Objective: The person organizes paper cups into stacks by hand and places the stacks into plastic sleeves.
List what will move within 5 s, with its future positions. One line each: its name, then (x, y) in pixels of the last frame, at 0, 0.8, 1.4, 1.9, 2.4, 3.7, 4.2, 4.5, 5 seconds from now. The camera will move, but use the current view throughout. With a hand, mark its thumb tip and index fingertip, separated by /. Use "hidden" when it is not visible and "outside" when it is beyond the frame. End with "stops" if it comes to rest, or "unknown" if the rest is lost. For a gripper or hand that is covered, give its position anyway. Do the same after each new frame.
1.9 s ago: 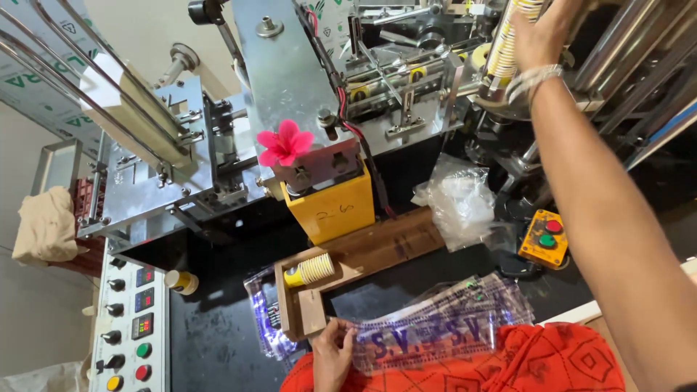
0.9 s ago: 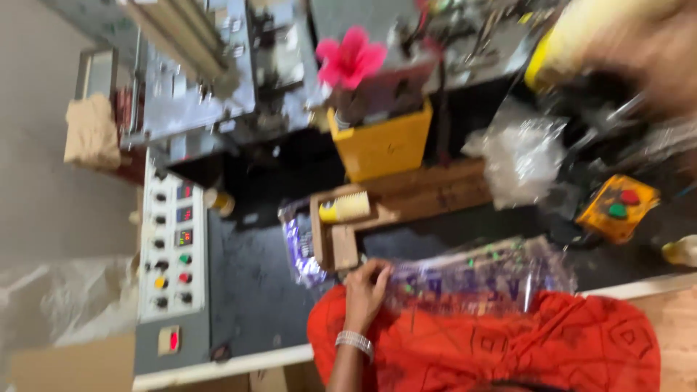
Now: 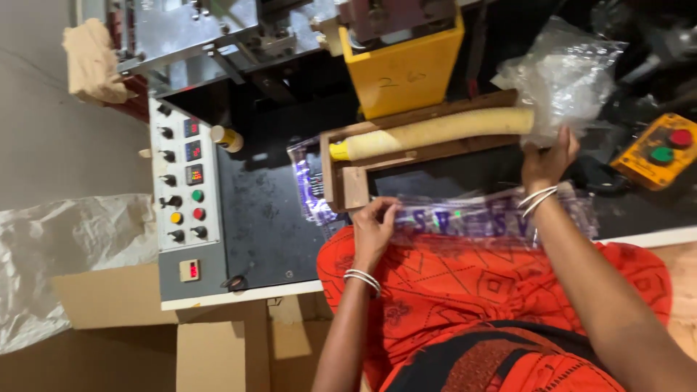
long stack of yellow paper cups: (436, 131) (406, 139) (402, 140) (402, 140) (402, 140) (506, 281) (538, 327) (568, 318) (663, 325)
clear plastic sleeve with purple print: (463, 221) (460, 218) (462, 244) (411, 186) (419, 247) (435, 208) (517, 204) (523, 238) (552, 245)
short stack of yellow paper cups: hidden hidden (451, 173) (399, 183) stops
left hand: (397, 205)/(398, 201) (444, 156)/(459, 148) (430, 239)/(428, 238) (352, 155)/(350, 158) (407, 273)/(410, 274) (450, 167)/(450, 162) (490, 187)/(506, 181) (541, 344)/(546, 341) (614, 342)/(612, 334)
right hand: (524, 141)/(552, 122) (465, 145)/(471, 111) (464, 183)/(474, 152) (474, 134)/(476, 122) (491, 132)/(487, 133) (498, 206)/(472, 195) (507, 235)/(479, 213) (554, 274)/(552, 260) (584, 333)/(568, 305)

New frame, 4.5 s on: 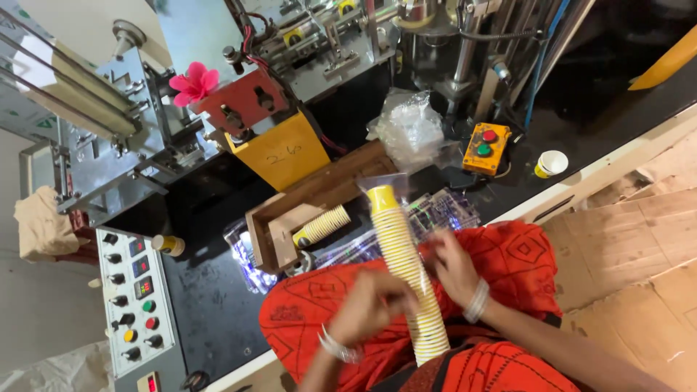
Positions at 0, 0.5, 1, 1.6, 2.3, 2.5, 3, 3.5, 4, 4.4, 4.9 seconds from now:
long stack of yellow paper cups: (407, 272) (390, 231) (382, 357) (402, 323) (412, 281) (378, 88) (361, 297) (361, 295) (372, 309) (381, 326) (350, 331)
clear plastic sleeve with purple print: (399, 240) (386, 227) (423, 287) (466, 258) (445, 242) (416, 67) (396, 259) (392, 263) (400, 279) (407, 302) (381, 310)
left hand: (410, 305)/(412, 301) (418, 269)/(412, 263) (361, 241)/(361, 230) (407, 283)/(409, 267) (427, 255)/(442, 268) (375, 187)/(388, 209) (394, 237)/(401, 219) (381, 238)/(381, 228) (371, 240)/(359, 242) (377, 261)/(369, 252) (334, 310)/(323, 301)
right hand: (434, 259)/(428, 249) (427, 281)/(403, 262) (431, 205)/(414, 195) (447, 235)/(455, 221) (460, 195)/(453, 188) (437, 165)/(434, 159) (419, 222)/(398, 216) (402, 223)/(395, 221) (375, 292)/(374, 225) (397, 252)/(394, 244) (382, 301)/(391, 306)

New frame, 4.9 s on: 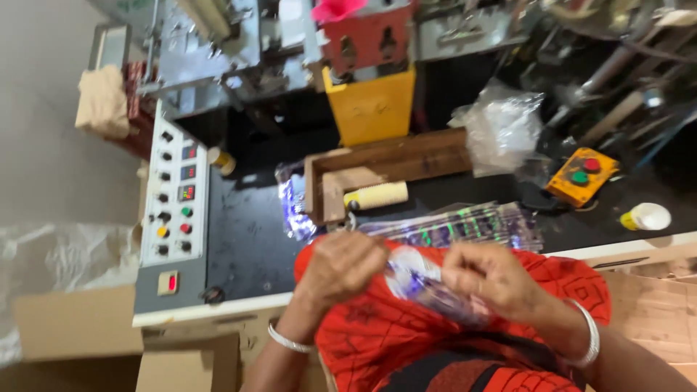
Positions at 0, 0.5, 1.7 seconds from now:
long stack of yellow paper cups: (433, 287) (336, 274) hidden
clear plastic sleeve with purple print: (433, 287) (333, 272) hidden
short stack of yellow paper cups: (376, 196) hidden (389, 166)
left hand: (396, 268)/(388, 255) (366, 311)/(368, 285) (347, 255)/(328, 243)
right hand: (448, 278)/(452, 286) (334, 182)/(340, 186) (413, 168)/(431, 158)

